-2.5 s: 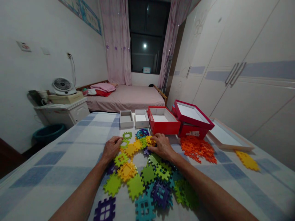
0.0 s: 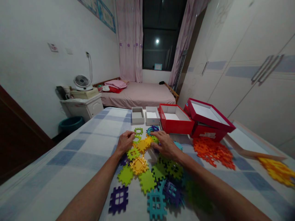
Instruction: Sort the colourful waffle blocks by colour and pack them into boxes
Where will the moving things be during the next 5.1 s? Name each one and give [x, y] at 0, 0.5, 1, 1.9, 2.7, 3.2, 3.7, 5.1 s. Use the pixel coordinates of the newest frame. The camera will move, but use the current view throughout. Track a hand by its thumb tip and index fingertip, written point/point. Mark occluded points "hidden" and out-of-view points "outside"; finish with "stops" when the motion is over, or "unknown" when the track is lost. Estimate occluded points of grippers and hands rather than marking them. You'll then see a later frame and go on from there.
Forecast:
stack of yellow waffle blocks: [145, 144] [154, 146] [153, 151] [148, 141] [148, 150] [231, 154] [263, 164] [257, 163]
right hand: [152, 143]/[150, 135] [153, 140]/[154, 140] [155, 153]/[152, 150] [147, 144]/[147, 143] [147, 155]/[147, 149] [230, 154]/[231, 151] [266, 156]/[271, 157] [148, 136]/[148, 134]

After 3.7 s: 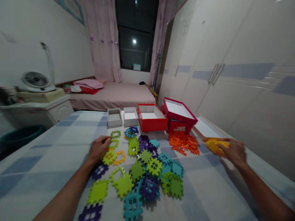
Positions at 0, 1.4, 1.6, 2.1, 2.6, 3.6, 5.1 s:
bunch of yellow frame waffle blocks: hidden [123, 136] [121, 138] [125, 138] [120, 140] [106, 160] hidden
right hand: [217, 140]/[220, 140] [126, 138]/[126, 136] [125, 139]/[123, 137] [125, 139]/[128, 136] [124, 138]/[123, 138] [116, 156]/[119, 157] unknown

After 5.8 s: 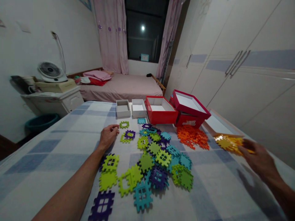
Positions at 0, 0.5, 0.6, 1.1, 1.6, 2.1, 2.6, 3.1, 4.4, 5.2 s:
bunch of yellow frame waffle blocks: [244, 148] [252, 156] stops
stack of green waffle blocks: [183, 177] [181, 172] [182, 171] [181, 171] [160, 151] [156, 146] [168, 140] [235, 163] [238, 173] [238, 173]
stack of green waffle blocks: [143, 143] [143, 143] [143, 143] [143, 143] [143, 143] [143, 143] [143, 143] [143, 143] [139, 145] [143, 163]
right hand: [237, 144]/[233, 143] [187, 177]/[187, 165] [190, 172]/[192, 162] [181, 175]/[181, 158] [162, 159]/[160, 147] [156, 149]/[154, 142] [170, 141]/[166, 133] [230, 162]/[233, 157] [139, 144]/[141, 140] [145, 166]/[144, 158]

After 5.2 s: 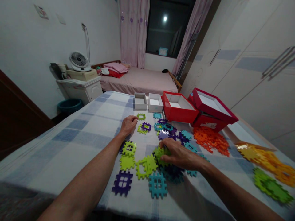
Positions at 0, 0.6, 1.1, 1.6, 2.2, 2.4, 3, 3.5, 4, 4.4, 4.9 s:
stack of green waffle blocks: [161, 155] [145, 169] [155, 157] [255, 176] [253, 178] stops
green window waffle block: [130, 148] [130, 148] [130, 148] [130, 148] [130, 148] [128, 149] [129, 157] [131, 159] stops
left hand: [136, 120]/[138, 119] [136, 120]/[139, 119] [136, 120]/[138, 119] [138, 121]/[138, 120] [131, 116]/[134, 114] [132, 117]/[134, 115] [134, 118]/[136, 117] stops
right hand: [162, 158]/[161, 151] [147, 175]/[141, 163] [157, 165]/[154, 151] [254, 172]/[251, 165] [154, 152]/[150, 145] [129, 154]/[128, 146] [127, 165]/[127, 151] [155, 153]/[152, 150] [165, 151]/[163, 148] [168, 151]/[169, 143] [159, 146]/[164, 142]

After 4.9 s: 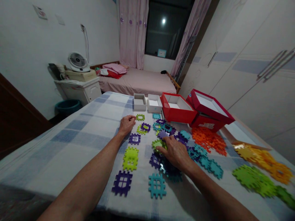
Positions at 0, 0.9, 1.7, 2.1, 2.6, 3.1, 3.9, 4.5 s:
stack of green waffle blocks: [159, 146] [152, 140] [129, 161] [129, 158] [177, 142] [275, 200] [285, 212] [276, 214]
right hand: [159, 146]/[163, 143] [152, 142]/[151, 139] [133, 159]/[131, 152] [137, 157]/[132, 149] [177, 149]/[172, 133] [279, 201]/[275, 189] [170, 143]/[169, 132] [272, 220]/[284, 215]

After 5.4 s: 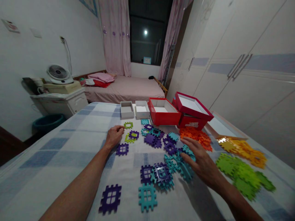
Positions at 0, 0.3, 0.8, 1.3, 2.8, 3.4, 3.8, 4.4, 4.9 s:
purple frame waffle block: [134, 135] [134, 135] [133, 135] [138, 156] stops
bunch of green frame waffle blocks: hidden hidden hidden [150, 134] [129, 140] [131, 144] [130, 145] [149, 136] [166, 128]
right hand: [182, 151]/[180, 140] [150, 149]/[147, 140] [133, 136]/[131, 131] [154, 137]/[152, 133] [133, 139]/[133, 138] [132, 138]/[131, 135] [132, 149]/[133, 141] unknown

